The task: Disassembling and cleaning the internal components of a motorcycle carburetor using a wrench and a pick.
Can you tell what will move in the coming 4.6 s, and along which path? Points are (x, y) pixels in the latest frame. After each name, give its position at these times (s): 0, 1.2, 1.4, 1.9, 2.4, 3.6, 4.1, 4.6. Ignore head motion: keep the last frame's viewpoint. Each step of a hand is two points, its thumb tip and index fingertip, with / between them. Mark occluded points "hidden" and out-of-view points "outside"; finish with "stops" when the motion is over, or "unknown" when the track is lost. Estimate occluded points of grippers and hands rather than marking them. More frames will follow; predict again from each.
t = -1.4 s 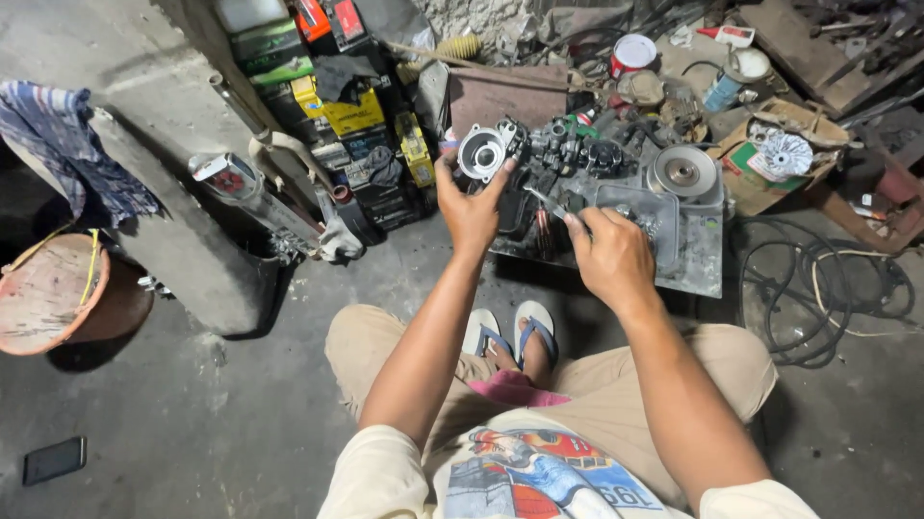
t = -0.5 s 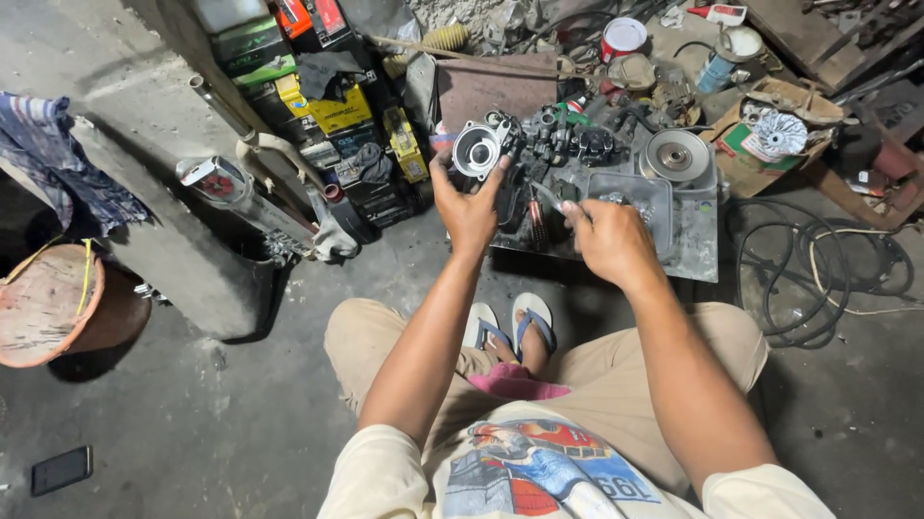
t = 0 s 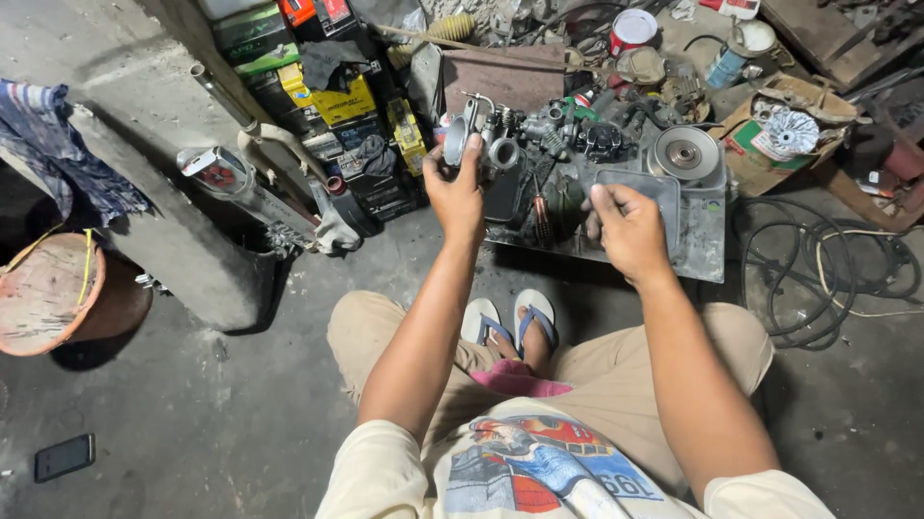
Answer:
silver motorcycle carburetor body: (479, 143) (497, 159) (496, 159) (495, 153) (502, 157) stops
small green-handled cleaning brush: (593, 211) (562, 183) (559, 182) (569, 183) (569, 183) (573, 179) (579, 183) (576, 168)
left hand: (471, 136)/(449, 144) (481, 147)/(476, 162) (479, 144)/(475, 158) (476, 141)/(467, 155) (487, 143)/(478, 153) (494, 146)/(482, 155) stops
right hand: (599, 190)/(586, 209) (574, 196)/(582, 197) (572, 196)/(579, 200) (583, 196)/(585, 202) (582, 194)/(586, 200) (585, 189)/(589, 194) (592, 196)/(597, 199) (592, 181)/(595, 190)

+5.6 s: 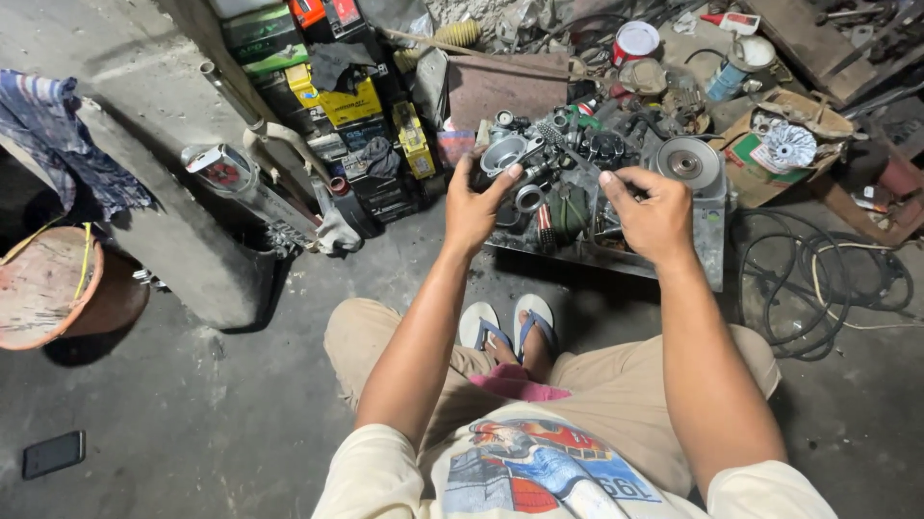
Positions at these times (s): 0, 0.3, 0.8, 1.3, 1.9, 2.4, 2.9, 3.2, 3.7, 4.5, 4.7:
small green-handled cleaning brush: (593, 170) (615, 168) (578, 198) (567, 175) (550, 192) (585, 176) (548, 187) (581, 195) (568, 159) (605, 187) (604, 190)
left hand: (522, 170)/(493, 149) (529, 171)/(484, 137) (528, 174)/(478, 138) (535, 181)/(486, 141) (525, 191)/(489, 141) (537, 181)/(492, 140) (538, 186)/(497, 141) (526, 187)/(491, 142) (547, 184)/(502, 140) (526, 168)/(482, 141) (508, 149)/(477, 145)
right hand: (607, 178)/(608, 185) (620, 181)/(621, 181) (585, 205)/(588, 209) (583, 192)/(584, 198) (575, 211)/(574, 210) (605, 197)/(607, 196) (562, 203)/(567, 202) (605, 215)/(612, 217) (583, 183)/(589, 181) (617, 201)/(618, 204) (615, 202)/(616, 209)

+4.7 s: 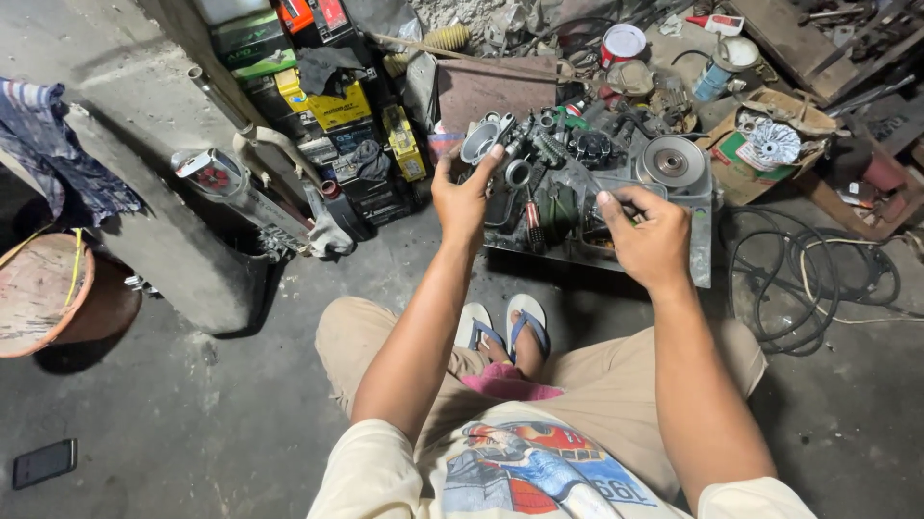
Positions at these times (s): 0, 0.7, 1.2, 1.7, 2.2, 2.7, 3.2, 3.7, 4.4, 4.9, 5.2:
silver motorcycle carburetor body: (497, 150) (497, 154) (500, 143) (507, 132) (511, 126) (519, 138) (529, 130) (552, 115) (544, 119) (521, 117) (505, 121)
small green-handled cleaning brush: (593, 186) (579, 177) (569, 180) (565, 161) (575, 120) (545, 113) (553, 102) (566, 80) (556, 83) (571, 108) (561, 172)
left hand: (498, 146)/(468, 143) (482, 135)/(465, 149) (497, 128)/(467, 133) (501, 112)/(467, 123) (498, 107)/(478, 130) (501, 125)/(483, 151) (523, 130)/(497, 146) (542, 131)/(515, 128) (577, 154)/(511, 90) (537, 131)/(493, 116) (522, 129)/(478, 116)
right hand: (604, 198)/(605, 205) (595, 184)/(594, 189) (586, 197)/(596, 187) (581, 185)/(595, 173) (553, 165)/(580, 138) (517, 169)/(539, 134) (538, 127)/(547, 142) (587, 94)/(562, 102) (586, 107)/(572, 111) (591, 108)/(571, 142) (562, 183)/(560, 182)

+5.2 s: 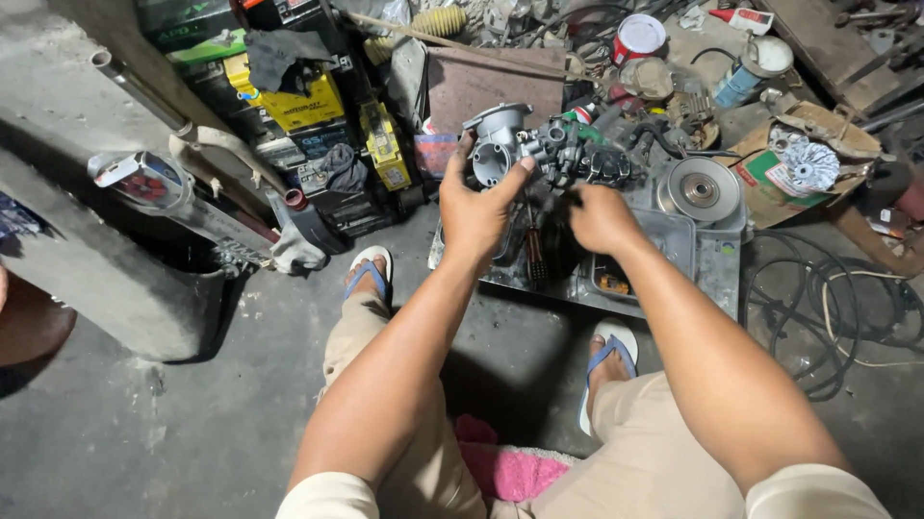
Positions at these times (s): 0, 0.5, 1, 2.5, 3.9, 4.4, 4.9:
silver motorcycle carburetor body: (508, 147) (495, 145) (488, 137) (490, 139) (519, 151) stops
small green-handled cleaning brush: (573, 198) (590, 183) (609, 167) (589, 151) (585, 156) (587, 147) (583, 140)
left hand: (531, 161)/(472, 137) (524, 159)/(485, 140) (512, 152)/(478, 144) (515, 156)/(480, 136) (500, 152)/(489, 147) (498, 137)/(512, 140) (481, 123)/(507, 146)
right hand: (573, 213)/(571, 209) (566, 228)/(566, 223) (604, 170)/(606, 170) (608, 154)/(619, 165) (608, 159)/(619, 177) (598, 149)/(610, 166) (596, 147)/(610, 164)

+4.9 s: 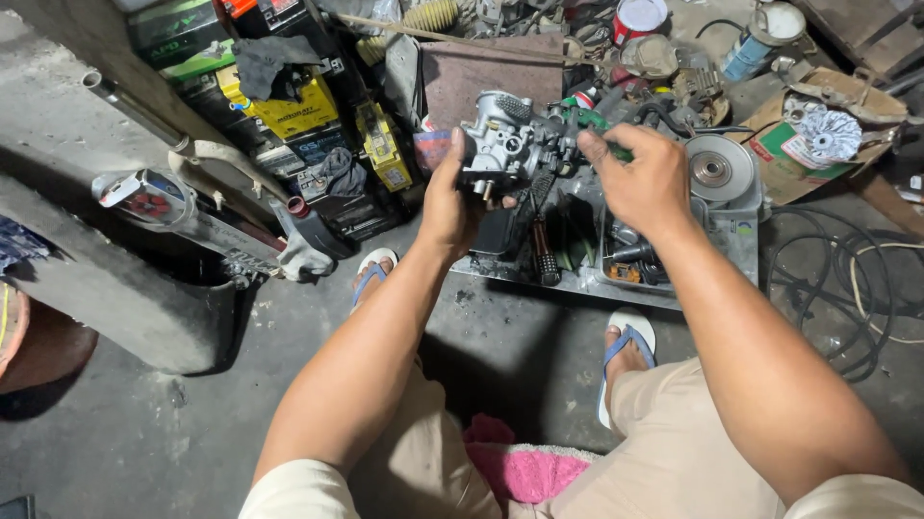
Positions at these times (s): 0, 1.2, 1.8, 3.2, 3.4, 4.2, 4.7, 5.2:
small green-handled cleaning brush: (569, 130) (574, 144) (575, 137) (574, 141) (574, 143) (575, 141) (562, 148) (564, 142)
left hand: (459, 122)/(491, 142) (466, 134)/(489, 147) (474, 145)/(480, 151) (467, 139)/(475, 150) (464, 139)/(469, 152) (468, 141)/(475, 150) (475, 140)/(482, 148) (468, 134)/(478, 140)
right hand: (582, 137)/(599, 153) (590, 147)/(601, 170) (592, 137)/(613, 148) (596, 148)/(612, 169) (597, 147)/(611, 169) (594, 148)/(611, 167) (587, 150)/(598, 172) (584, 146)/(597, 165)

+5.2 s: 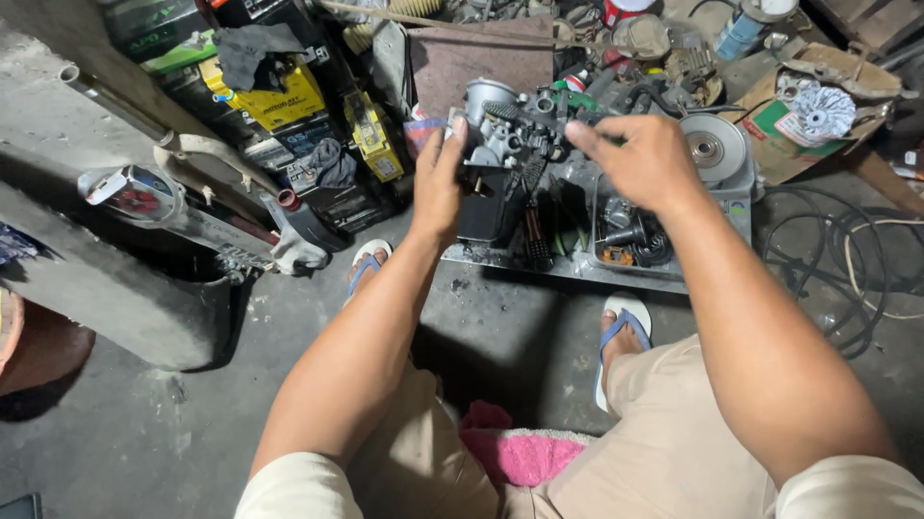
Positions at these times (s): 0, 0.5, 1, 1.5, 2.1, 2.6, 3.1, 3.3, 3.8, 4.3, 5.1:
silver motorcycle carburetor body: (489, 128) (481, 130) (482, 131) (491, 128) (446, 138) (446, 140) (452, 138) (441, 136) (441, 136) (441, 134) (462, 154)
small green-handled cleaning brush: (556, 127) (562, 128) (554, 130) (556, 125) (581, 100) (530, 212) (555, 193) (566, 179) (567, 122) (544, 136) (533, 144)
left hand: (459, 120)/(469, 127) (455, 122)/(462, 132) (456, 122)/(462, 143) (465, 124)/(465, 129) (395, 122)/(426, 130) (429, 140)/(431, 156) (431, 136)/(431, 153) (423, 130)/(423, 148) (439, 133)/(429, 148) (442, 133)/(426, 153) (468, 160)/(446, 172)
right hand: (576, 131)/(590, 151) (583, 134)/(599, 155) (577, 135)/(590, 158) (578, 128)/(586, 155) (598, 111)/(607, 143) (545, 222)/(550, 216) (564, 199)/(564, 199) (582, 186)/(578, 174) (589, 136)/(595, 153) (568, 145)/(577, 159) (559, 154)/(568, 163)

